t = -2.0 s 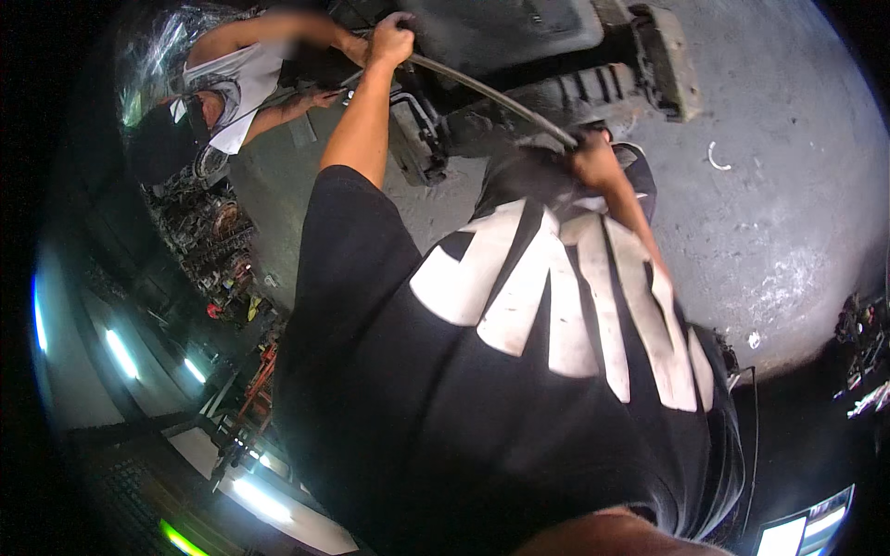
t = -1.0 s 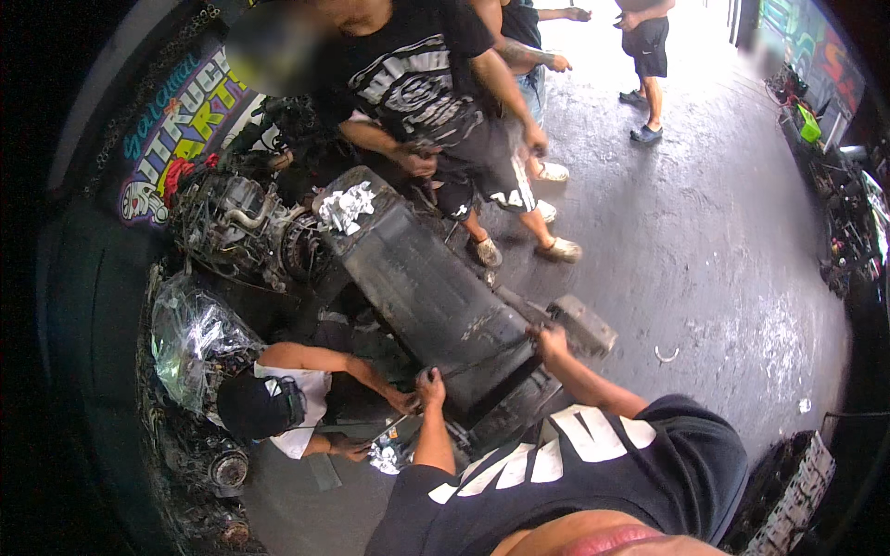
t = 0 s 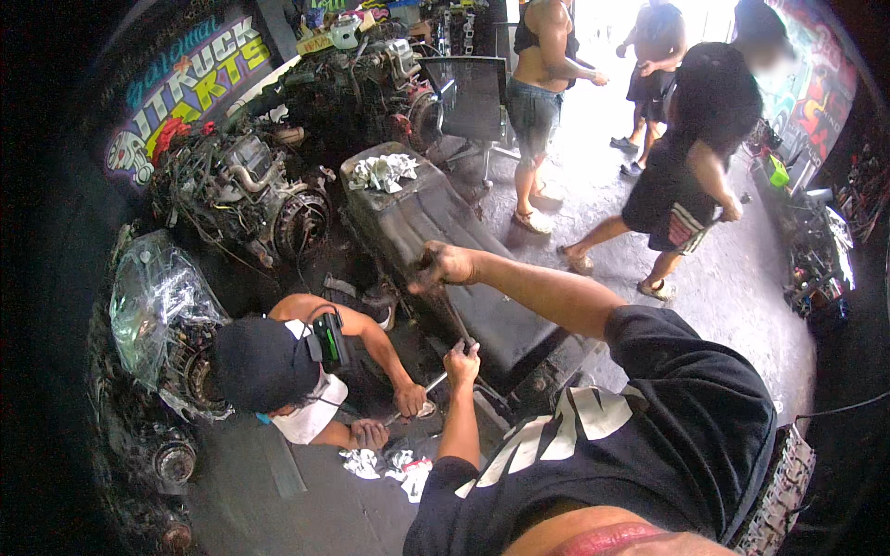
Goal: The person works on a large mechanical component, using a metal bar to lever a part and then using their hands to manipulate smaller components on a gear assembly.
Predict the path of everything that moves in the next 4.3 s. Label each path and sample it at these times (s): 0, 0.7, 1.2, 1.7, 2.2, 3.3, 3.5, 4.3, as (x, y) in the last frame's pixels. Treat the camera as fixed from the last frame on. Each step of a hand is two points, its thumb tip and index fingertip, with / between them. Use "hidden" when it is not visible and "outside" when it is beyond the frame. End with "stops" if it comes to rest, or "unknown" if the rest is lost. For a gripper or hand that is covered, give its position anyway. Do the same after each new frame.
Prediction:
long metal socket wrench with bar handle: (452, 313) (452, 321) (460, 310) (453, 309) (446, 304) (459, 295) (463, 300) (465, 290)
left hand: (478, 345)/(470, 342) (480, 343)/(473, 338) (474, 346)/(466, 342) (468, 331)/(467, 321) (456, 298)/(452, 295) (464, 290)/(460, 285) (472, 297)/(468, 291) (478, 295)/(481, 291)
right hand: (414, 294)/(430, 283) (410, 324)/(424, 316) (424, 271)/(443, 277) (433, 313)/(430, 291) (460, 290)/(460, 279) (472, 289)/(471, 273) (484, 289)/(480, 282) (494, 286)/(488, 277)

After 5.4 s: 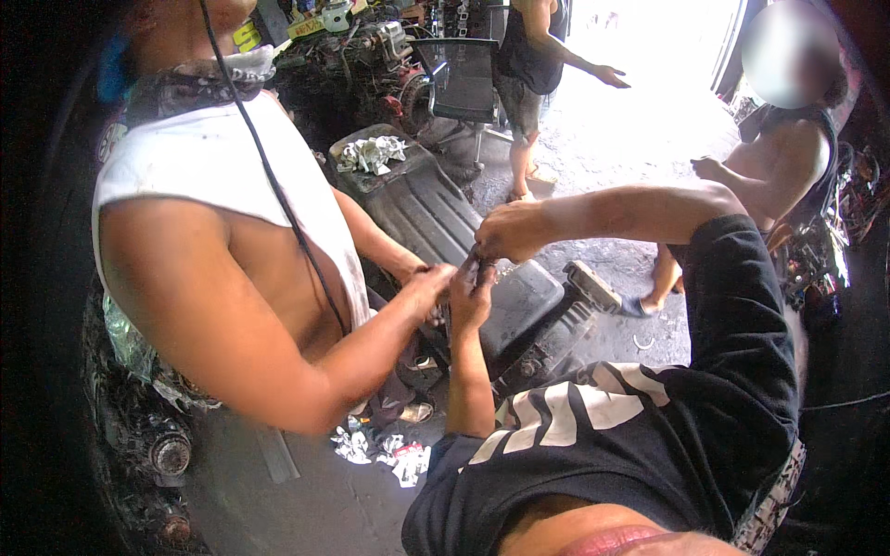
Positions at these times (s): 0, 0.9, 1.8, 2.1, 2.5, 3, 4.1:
long metal socket wrench with bar handle: (474, 264) (458, 267) (455, 284) (454, 273) (459, 274) (455, 276) (503, 321)
left hand: (493, 268)/(486, 257) (472, 271)/(467, 261) (475, 283)/(469, 277) (479, 271)/(469, 263) (476, 277)/(472, 272) (471, 270)/(463, 259) (435, 331)/(447, 340)
right hand: (503, 257)/(500, 250) (477, 248)/(468, 246) (482, 269)/(466, 269) (486, 267)/(479, 263) (479, 263)/(470, 260) (483, 266)/(457, 264) (559, 315)/(552, 306)

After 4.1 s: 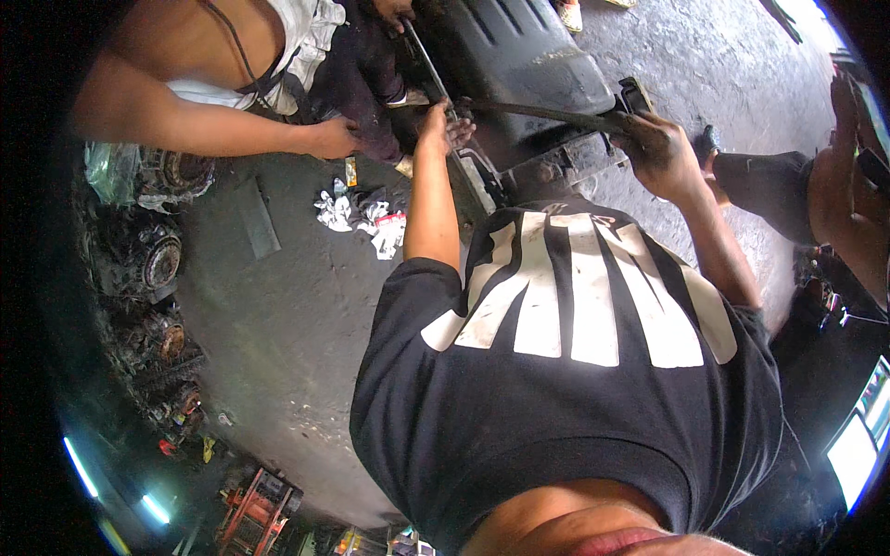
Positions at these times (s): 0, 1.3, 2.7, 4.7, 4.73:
long metal socket wrench with bar handle: (535, 111) (547, 264) (578, 322) (719, 3) outside
left hand: (445, 99)/(456, 112) (520, 271)/(530, 247) (582, 322)/(573, 319) outside outside
right hand: (620, 141)/(614, 125) (624, 234)/(625, 226) (651, 203)/(649, 206) (751, 155)/(745, 155) (748, 152)/(742, 154)

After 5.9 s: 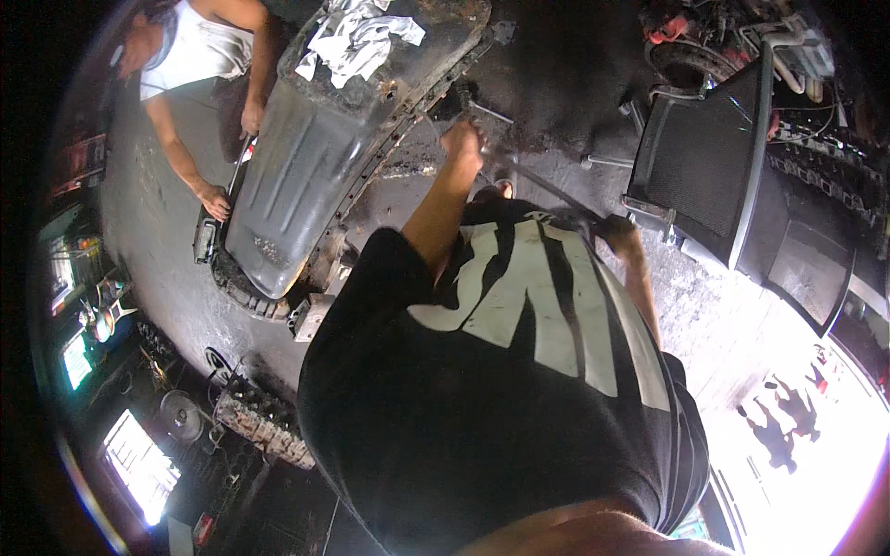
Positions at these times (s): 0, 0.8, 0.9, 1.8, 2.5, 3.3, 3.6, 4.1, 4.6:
long metal socket wrench with bar handle: (535, 181) (533, 121) (535, 113) (530, 112) (531, 101) (532, 90) (536, 75) (527, 1) (506, 3)
left hand: (462, 115)/(473, 118) (461, 79)/(465, 82) (459, 77)/(462, 79) (457, 83)/(463, 79) (460, 58)/(466, 64) (477, 70)/(483, 75) (473, 64)/(487, 70) (475, 71)/(481, 86) (526, 177)/(537, 183)
right hand: (593, 226)/(598, 224) (600, 149)/(606, 151) (602, 140)/(606, 143) (597, 141)/(603, 143) (593, 142)/(595, 146) (610, 124)/(603, 120) (628, 97)/(621, 92) outside outside

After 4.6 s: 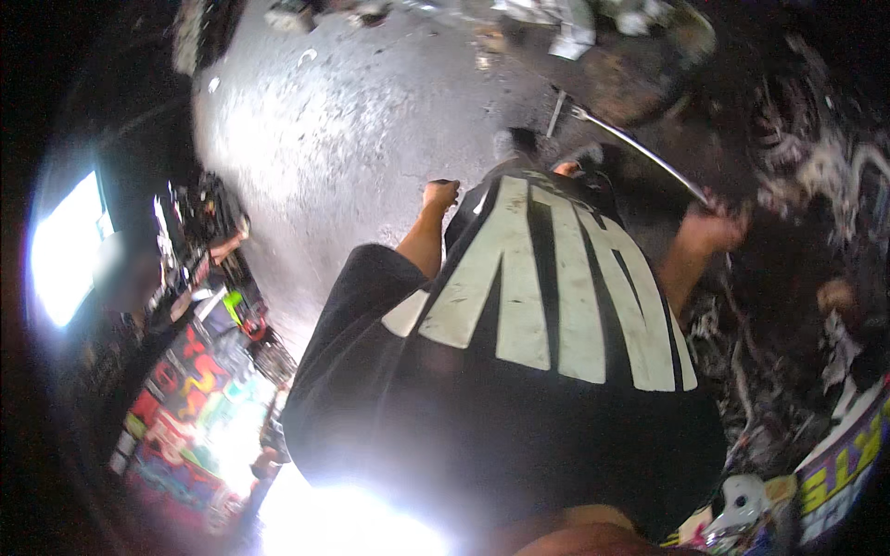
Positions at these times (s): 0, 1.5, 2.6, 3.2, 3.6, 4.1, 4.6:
long metal socket wrench with bar handle: (651, 156) (541, 119) (563, 149) (546, 159) (535, 158) (597, 168) (603, 197)
left hand: (460, 175)/(458, 185) (430, 185)/(434, 190) (414, 186)/(418, 190) (408, 183)/(412, 184) (421, 167)/(420, 164) (579, 200)/(600, 174) (597, 201)/(611, 181)
right hand: (743, 209)/(732, 201) (543, 95)/(549, 79) (628, 135)/(629, 127) (603, 145)/(592, 151) (555, 173)/(576, 184) (578, 165)/(635, 180) (601, 206)/(619, 197)

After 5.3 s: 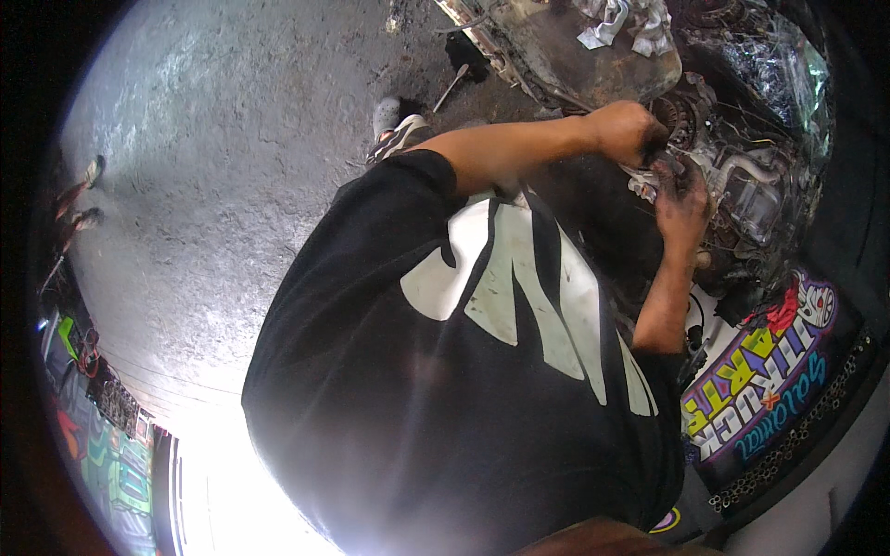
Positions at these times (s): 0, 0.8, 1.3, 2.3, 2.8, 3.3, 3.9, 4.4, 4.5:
long metal socket wrench with bar handle: (659, 158) (658, 158) (656, 157) (664, 157) (663, 160) (654, 158) (629, 162) (614, 160) (617, 162)
left hand: (643, 158)/(657, 146) (631, 160)/(652, 149) (630, 157)/(651, 149) (637, 159)/(655, 147) (642, 162)/(659, 150) (633, 158)/(652, 146) (620, 172)/(630, 147) (523, 100)/(516, 114) (531, 100)/(531, 115)
right hand: (669, 167)/(672, 159) (666, 170)/(674, 163) (665, 172)/(672, 160) (669, 165)/(678, 154) (673, 166)/(678, 159) (663, 169)/(670, 159) (635, 167)/(638, 167) (660, 176)/(663, 178) (658, 177)/(661, 177)

